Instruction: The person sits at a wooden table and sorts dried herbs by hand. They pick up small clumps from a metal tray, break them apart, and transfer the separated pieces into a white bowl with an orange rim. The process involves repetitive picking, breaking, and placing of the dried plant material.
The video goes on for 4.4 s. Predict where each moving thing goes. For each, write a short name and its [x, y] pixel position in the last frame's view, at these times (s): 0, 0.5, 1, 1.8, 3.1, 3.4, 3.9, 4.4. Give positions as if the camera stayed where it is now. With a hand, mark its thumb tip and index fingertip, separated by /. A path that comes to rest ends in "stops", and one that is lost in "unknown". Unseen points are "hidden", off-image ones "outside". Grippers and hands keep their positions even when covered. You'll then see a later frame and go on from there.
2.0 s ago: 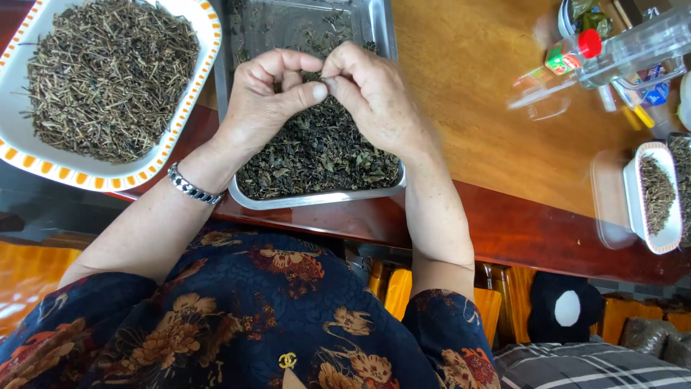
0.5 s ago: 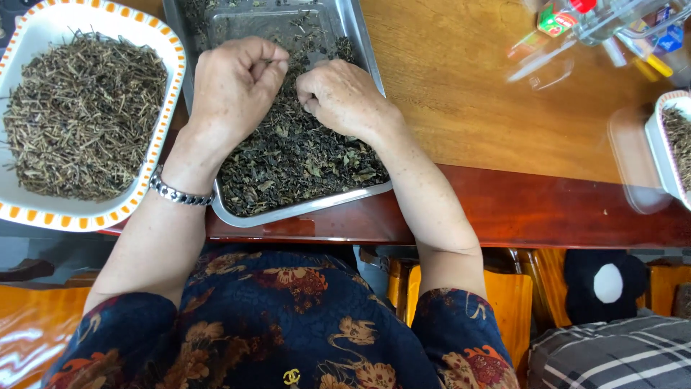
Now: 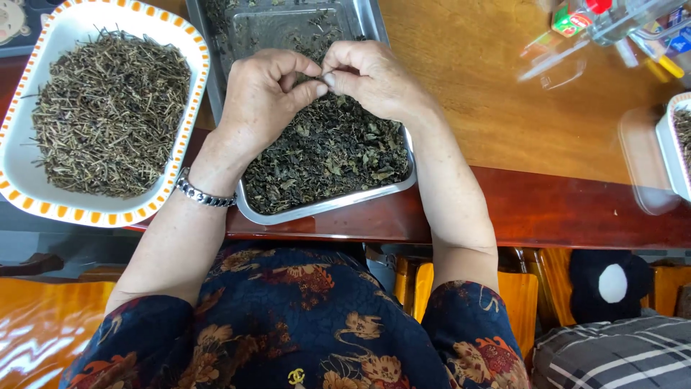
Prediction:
white bowl with orange-striped rim: [102, 112] [102, 112] [102, 112] [102, 112] [102, 112] [102, 112] [102, 112] [112, 102]
left hand: [330, 88]/[321, 74] [289, 47]/[277, 53] [300, 51]/[302, 55] [331, 88]/[318, 90] [319, 94]/[302, 104] [203, 60]/[183, 72] [99, 88]/[87, 74] [11, 121]/outside
right hand: [325, 80]/[328, 85] [324, 101]/[322, 98] [331, 106]/[331, 102] [316, 98]/[343, 104] [372, 93]/[377, 64] [370, 91]/[371, 69] [370, 95]/[370, 73] [371, 88]/[368, 72]

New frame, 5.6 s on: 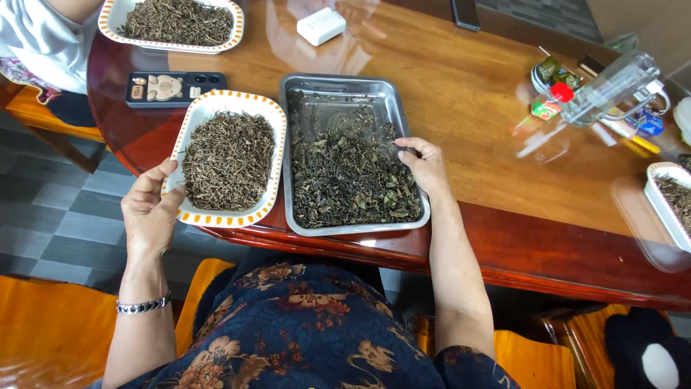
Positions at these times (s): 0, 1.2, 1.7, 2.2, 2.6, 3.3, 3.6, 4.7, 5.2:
metal tray of dried leaves: [352, 155] [339, 164] stops
left hand: [182, 186]/[174, 164] [219, 203]/[224, 197] [326, 240]/[329, 231] [323, 239]/[329, 231] [314, 217]/[320, 216] [312, 177]/[300, 180] [310, 170]/[303, 179] [313, 163]/[314, 171] [321, 177]/[309, 170]
right hand: [400, 156]/[395, 142] [358, 157]/[369, 128] [324, 186]/[319, 170] [354, 169]/[347, 166] [380, 182]/[378, 178] [387, 204]/[385, 201] stops

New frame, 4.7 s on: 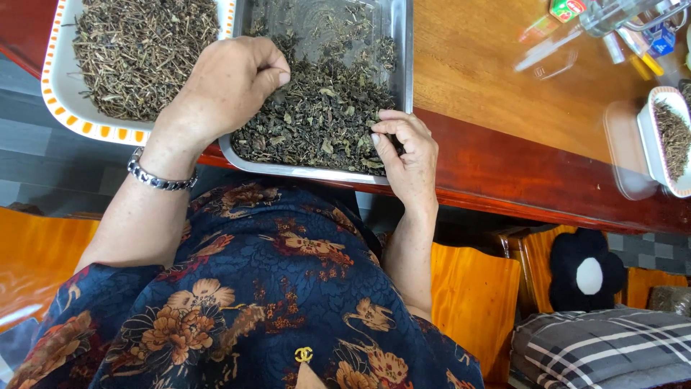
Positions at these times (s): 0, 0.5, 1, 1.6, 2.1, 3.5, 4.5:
left hand: [279, 71]/[282, 83] [291, 91]/[274, 79] [306, 94]/[316, 82] [299, 76]/[313, 71] [307, 100]/[306, 103] [294, 98]/[297, 104] [303, 109]/[300, 111]
right hand: [374, 133]/[372, 128] [373, 134]/[372, 129] [373, 135]/[373, 131] [376, 132]/[374, 128] [348, 132]/[348, 130] [351, 135]/[351, 131] [309, 117]/[310, 116]

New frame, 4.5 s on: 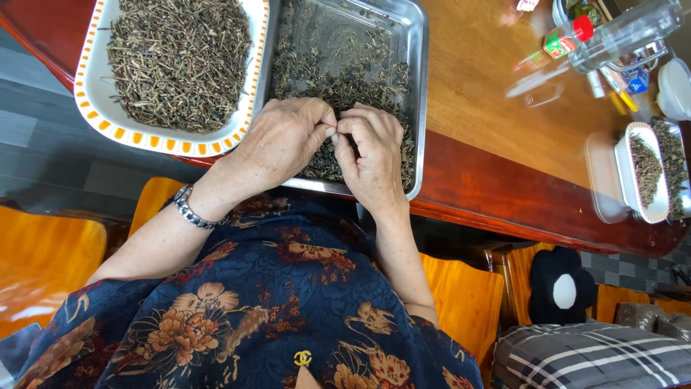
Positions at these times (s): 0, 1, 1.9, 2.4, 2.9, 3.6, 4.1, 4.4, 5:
left hand: [329, 124]/[326, 125] [318, 112]/[324, 108] [319, 128]/[326, 124] [323, 128]/[326, 125] [323, 129]/[326, 126] [314, 123]/[324, 116] [321, 127]/[329, 119] [333, 139]/[334, 123] [349, 154]/[344, 156]
right hand: [336, 132]/[336, 132] [363, 122]/[356, 114] [328, 129]/[319, 108] [379, 128]/[374, 120] [394, 118]/[393, 113] [339, 119]/[337, 119] [349, 110]/[349, 109] [329, 130]/[336, 134] [349, 149]/[349, 158]

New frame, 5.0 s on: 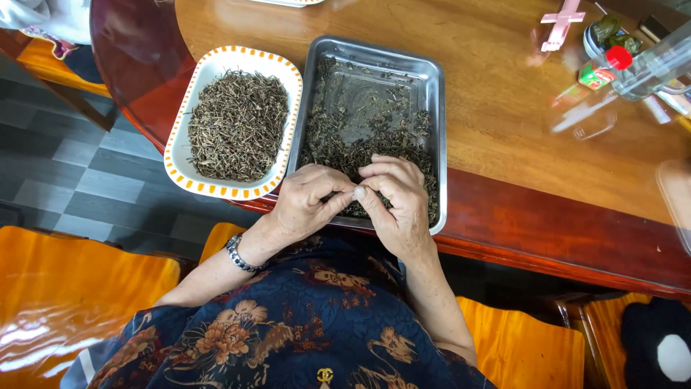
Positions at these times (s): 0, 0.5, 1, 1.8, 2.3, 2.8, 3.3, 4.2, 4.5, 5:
left hand: [360, 189]/[355, 191] [350, 187]/[351, 189] [330, 163]/[327, 161] [331, 166]/[333, 158] [330, 166]/[336, 156] [329, 167]/[338, 154] [322, 159]/[341, 151] [300, 151]/[315, 138] [303, 153]/[318, 139] [306, 155]/[320, 141]
right hand: [357, 185]/[359, 193] [357, 185]/[358, 189] [405, 197]/[409, 195] [380, 191]/[390, 189] [402, 179]/[400, 180] [393, 173]/[393, 175] [347, 176]/[345, 168] [360, 195]/[359, 188] [365, 186]/[365, 183] [351, 196]/[360, 178]

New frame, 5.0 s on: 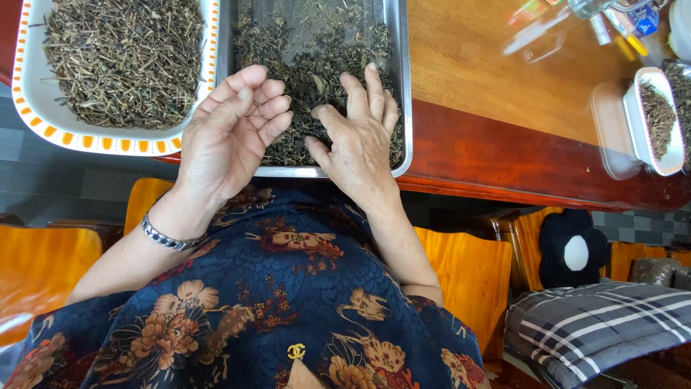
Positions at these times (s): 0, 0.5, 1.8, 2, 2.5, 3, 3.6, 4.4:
thin dried herb stem: hidden hidden [283, 61] [325, 72] [337, 72] [298, 83] [288, 101] [290, 98]
left hand: [247, 92]/[265, 71] [250, 92]/[267, 72] [294, 61]/[293, 64] [331, 72]/[323, 83] [344, 84]/[339, 80] [305, 89]/[301, 87] [292, 107]/[290, 98] [295, 102]/[294, 97]
right hand: [309, 142]/[319, 119] [325, 112]/[329, 113] [385, 117]/[384, 108] [380, 124]/[381, 115] [384, 131]/[382, 122] [371, 103]/[370, 99] [353, 81]/[361, 89] [350, 79]/[349, 80]

